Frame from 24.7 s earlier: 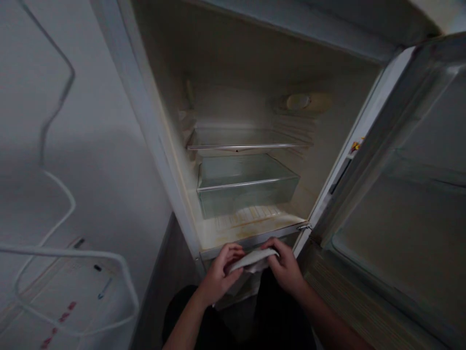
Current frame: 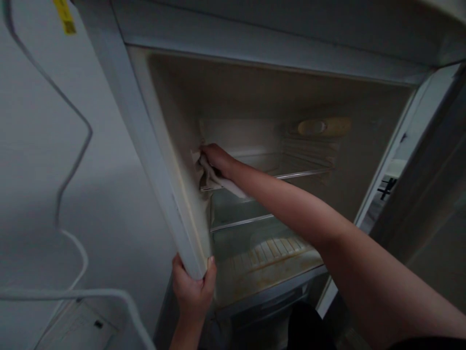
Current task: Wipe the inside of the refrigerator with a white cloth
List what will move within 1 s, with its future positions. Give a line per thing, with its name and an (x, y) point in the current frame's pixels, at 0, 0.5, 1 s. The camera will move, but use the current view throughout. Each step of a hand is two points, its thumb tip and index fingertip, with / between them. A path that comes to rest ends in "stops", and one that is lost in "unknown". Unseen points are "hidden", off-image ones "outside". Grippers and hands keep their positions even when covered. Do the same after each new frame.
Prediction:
white cloth: (211, 176) (209, 169) (264, 173)
right hand: (199, 151)/(200, 155) (224, 196)/(220, 185) (259, 143)/(269, 153)

